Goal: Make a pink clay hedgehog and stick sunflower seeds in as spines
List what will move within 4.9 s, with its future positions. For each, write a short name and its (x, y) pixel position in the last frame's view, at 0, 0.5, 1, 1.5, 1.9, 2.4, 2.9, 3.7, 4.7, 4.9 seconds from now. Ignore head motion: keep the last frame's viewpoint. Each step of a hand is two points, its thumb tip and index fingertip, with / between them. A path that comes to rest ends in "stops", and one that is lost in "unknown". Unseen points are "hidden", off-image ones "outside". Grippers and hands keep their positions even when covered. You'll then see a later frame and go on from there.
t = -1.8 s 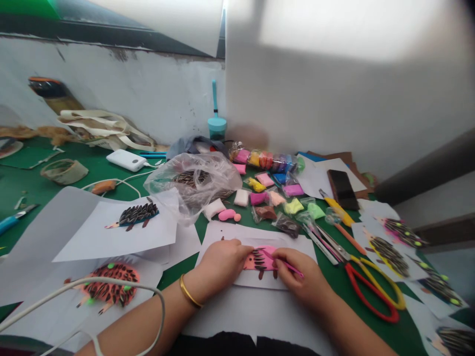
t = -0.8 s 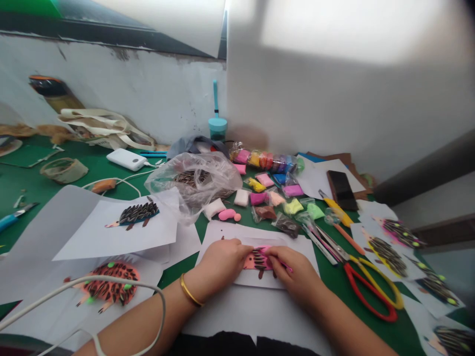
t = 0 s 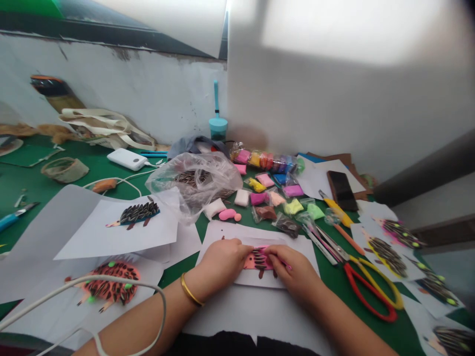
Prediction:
pink clay sculpting tool: (282, 263) (283, 261) (304, 255) hidden hidden hidden hidden hidden hidden (298, 255)
left hand: (246, 257)/(254, 250) (247, 256)/(254, 250) (246, 253)/(253, 250) (244, 253)/(255, 248) (245, 255)/(254, 250) (247, 256)/(253, 253) (245, 254)/(253, 249) (245, 254)/(252, 250) (237, 223)/(257, 241) (237, 223)/(258, 245)
right hand: (271, 256)/(262, 254) (274, 254)/(265, 253) (317, 265)/(297, 254) (267, 248)/(263, 249) (262, 247)/(259, 251) (266, 246)/(260, 243) (267, 245)/(263, 249) (270, 246)/(264, 247) (265, 255)/(254, 250) (251, 256)/(242, 253)

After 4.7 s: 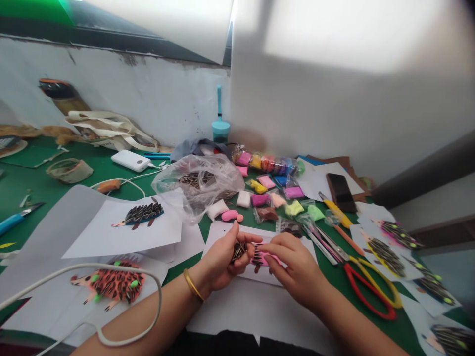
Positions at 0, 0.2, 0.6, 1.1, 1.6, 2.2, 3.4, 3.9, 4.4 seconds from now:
handful of sunflower seeds: (238, 251) (239, 254) (242, 261) (240, 258) (237, 255) hidden hidden hidden hidden
single sunflower seed: hidden hidden hidden hidden (255, 244) (265, 246) (261, 247) stops
left hand: (241, 222)/(260, 241) (240, 223)/(260, 245) (246, 228)/(251, 257) (245, 228)/(250, 255) (246, 231)/(253, 244) (240, 239)/(245, 240) (238, 245)/(242, 245) stops
right hand: (268, 254)/(257, 249) (255, 255)/(246, 252) (250, 257)/(244, 256) (253, 255)/(240, 251) (262, 244)/(253, 244) (272, 246)/(267, 248) (266, 245)/(263, 249) (272, 248)/(270, 248) (266, 250)/(266, 254)

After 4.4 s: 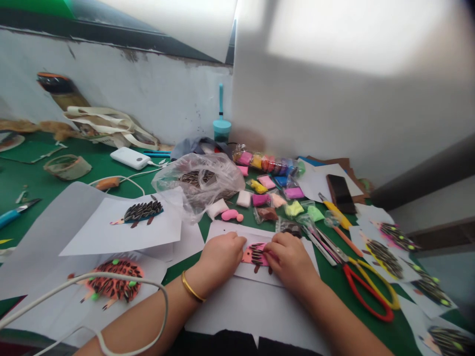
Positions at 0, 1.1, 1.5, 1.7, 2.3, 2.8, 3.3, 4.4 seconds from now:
left hand: (241, 246)/(243, 247) (241, 248)/(243, 248) (243, 248)/(249, 244) (244, 250)/(251, 245) (246, 252)/(255, 247) (245, 252)/(252, 248) (245, 252)/(252, 248) (244, 251)/(248, 253)
right hand: (266, 250)/(265, 254) (270, 249)/(264, 250) (268, 246)/(264, 248) (267, 246)/(263, 248) (266, 246)/(263, 248) (273, 240)/(270, 243) (264, 242)/(259, 241) (258, 242)/(259, 247)

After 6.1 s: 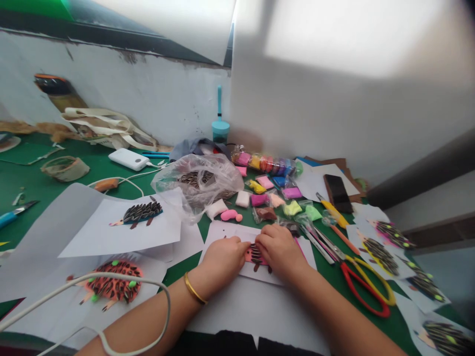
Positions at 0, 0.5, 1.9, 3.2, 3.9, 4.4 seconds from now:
right hand: (257, 243)/(259, 247) (260, 242)/(257, 245) (276, 232)/(275, 234) (265, 244)/(263, 249) stops

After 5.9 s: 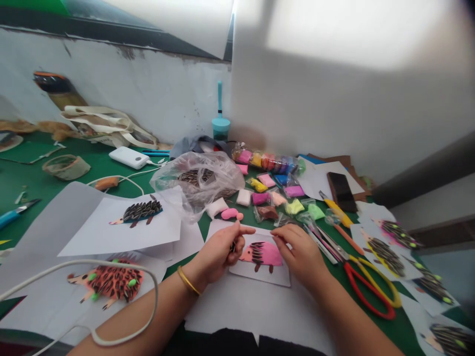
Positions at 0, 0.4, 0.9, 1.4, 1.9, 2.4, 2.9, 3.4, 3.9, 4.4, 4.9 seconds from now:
handful of sunflower seeds: (233, 246) (241, 257) (243, 267) hidden hidden hidden hidden hidden hidden hidden hidden
left hand: (243, 225)/(254, 233) (242, 225)/(257, 255) (246, 229)/(260, 265) (260, 245)/(257, 257) (242, 240)/(244, 241) (240, 242)/(239, 249) (240, 243)/(239, 250) (242, 245)/(245, 246) (248, 255)/(249, 257) stops
right hand: (277, 237)/(270, 236) (258, 256)/(248, 250) (254, 255)/(247, 256) (268, 249)/(266, 256) (271, 249)/(269, 253) (268, 248)/(267, 252) (267, 247)/(267, 254) (268, 249)/(269, 251) (268, 248)/(265, 251) stops

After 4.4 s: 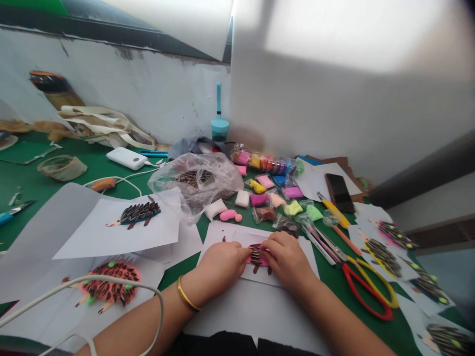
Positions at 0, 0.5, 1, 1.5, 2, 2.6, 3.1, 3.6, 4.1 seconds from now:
handful of sunflower seeds: hidden hidden hidden hidden hidden hidden (229, 245) (236, 253) (242, 257)
left hand: (247, 257)/(246, 260) (246, 258)/(246, 260) (246, 257)/(246, 260) (246, 258)/(248, 258) (246, 257)/(247, 259) (252, 251)/(258, 249) (237, 231)/(249, 229) (238, 227)/(255, 236) (231, 227)/(262, 239)
right hand: (265, 248)/(262, 252) (263, 248)/(262, 252) (265, 247)/(262, 251) (266, 250)/(265, 254) (266, 249)/(264, 253) (270, 246)/(268, 249) (281, 242)/(273, 240) (274, 252)/(263, 241) (265, 258)/(256, 253)

